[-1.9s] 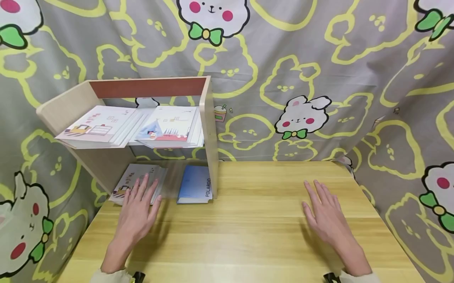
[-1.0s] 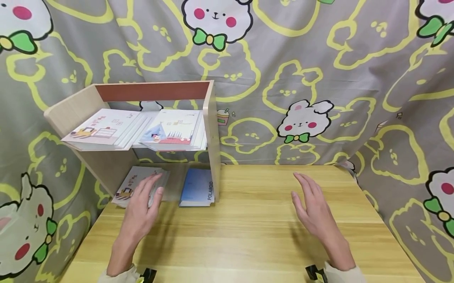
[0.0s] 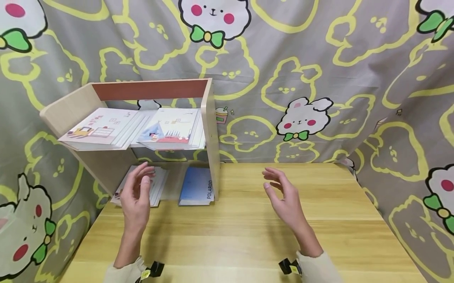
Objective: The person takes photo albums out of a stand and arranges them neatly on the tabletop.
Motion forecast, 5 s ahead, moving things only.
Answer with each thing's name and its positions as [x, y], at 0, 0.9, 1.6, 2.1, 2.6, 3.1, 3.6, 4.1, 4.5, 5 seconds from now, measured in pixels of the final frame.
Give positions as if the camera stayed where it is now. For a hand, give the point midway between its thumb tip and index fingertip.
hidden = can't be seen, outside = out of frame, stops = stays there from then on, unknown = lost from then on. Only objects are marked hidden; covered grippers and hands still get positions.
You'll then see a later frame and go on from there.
left hand: [144, 171] [138, 159] [132, 149] [134, 143] [135, 137] [139, 135] [143, 136] [144, 136] [143, 137] [142, 140]
right hand: [266, 177] [238, 168] [221, 161] [210, 152] [202, 147] [196, 144] [196, 141] [196, 142] [195, 143] [196, 146]

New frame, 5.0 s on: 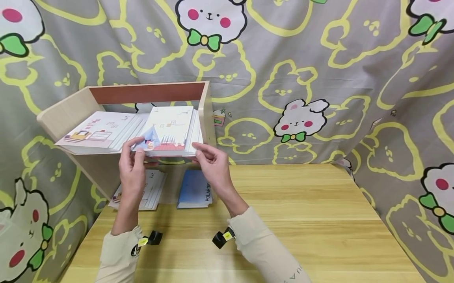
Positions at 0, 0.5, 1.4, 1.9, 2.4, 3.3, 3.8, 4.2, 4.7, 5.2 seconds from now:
stack of white photo albums with blue tent cover: [169, 131] [169, 131] [167, 135] [166, 140] [167, 157] [167, 158] [164, 159] [167, 159] [176, 159] [188, 162]
left hand: [140, 143] [140, 147] [138, 155] [138, 160] [141, 168] [140, 171] [137, 173] [140, 173] [149, 173] [160, 175]
right hand: [194, 148] [194, 152] [194, 155] [194, 157] [193, 162] [195, 164] [195, 163] [200, 164] [210, 165] [220, 169]

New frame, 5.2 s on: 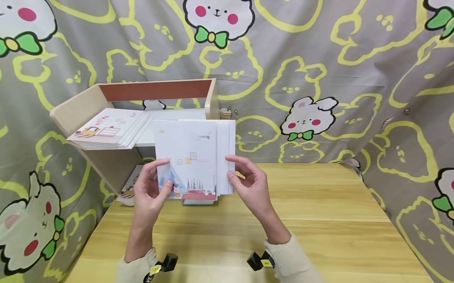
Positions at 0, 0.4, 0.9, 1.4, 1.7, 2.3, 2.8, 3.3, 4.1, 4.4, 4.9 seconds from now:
stack of white photo albums with blue tent cover: [194, 159] [202, 160] [211, 162] [223, 162] [229, 162] [237, 161] [244, 162] [254, 161] [270, 161] [277, 160] [286, 159]
left hand: [167, 171] [174, 173] [184, 175] [196, 175] [201, 174] [209, 174] [216, 174] [226, 173] [241, 173] [250, 172] [256, 171]
right hand: [226, 166] [235, 169] [244, 170] [256, 170] [262, 170] [270, 170] [277, 171] [287, 171] [304, 170] [313, 169] [320, 169]

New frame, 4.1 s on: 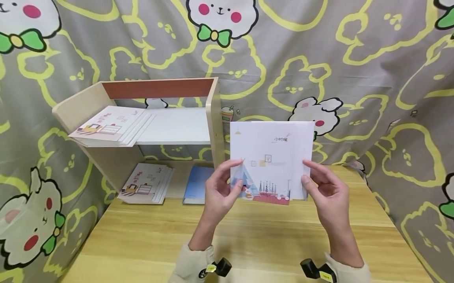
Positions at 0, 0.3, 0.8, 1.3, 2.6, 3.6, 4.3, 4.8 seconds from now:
stack of white photo albums with blue tent cover: [271, 161] [279, 161] [287, 160] [293, 158] [313, 158] [325, 159] [324, 158] [319, 157]
left hand: [241, 174] [250, 173] [257, 171] [263, 170] [283, 169] [296, 169] stops
right hand: [306, 172] [315, 171] [323, 171] [329, 170] [352, 169] [363, 169] [362, 167] [355, 166]

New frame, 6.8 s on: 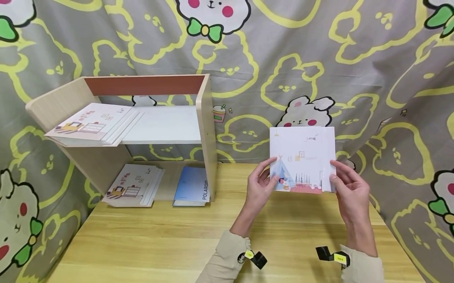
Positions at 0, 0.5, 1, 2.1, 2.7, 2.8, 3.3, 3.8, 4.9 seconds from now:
stack of white photo albums with blue tent cover: [303, 160] [301, 159] [300, 159] [298, 161] [297, 163] [297, 164] [298, 166] [295, 169] [292, 173]
left hand: [278, 169] [278, 170] [278, 170] [277, 172] [278, 175] [278, 175] [280, 176] [279, 179] [276, 182]
right hand: [334, 168] [331, 169] [331, 169] [326, 172] [325, 174] [324, 174] [325, 176] [323, 178] [319, 182]

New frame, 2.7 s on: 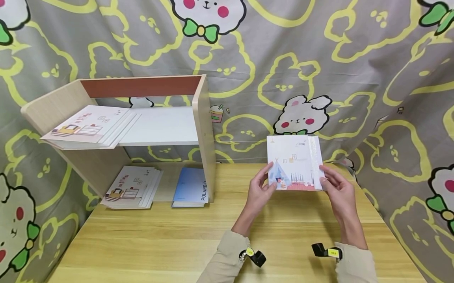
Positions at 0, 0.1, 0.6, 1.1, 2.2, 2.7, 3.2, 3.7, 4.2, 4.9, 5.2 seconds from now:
stack of white photo albums with blue tent cover: [295, 163] [295, 163] [296, 165] [294, 168] [291, 173] [290, 174] [290, 176] [291, 177] [290, 179] stops
left hand: [276, 174] [276, 174] [278, 176] [277, 178] [275, 182] [274, 184] [275, 185] [275, 186] stops
right hand: [323, 173] [322, 173] [323, 175] [321, 176] [317, 181] [316, 183] [318, 184] [318, 184] [318, 187] [316, 190] [316, 191]

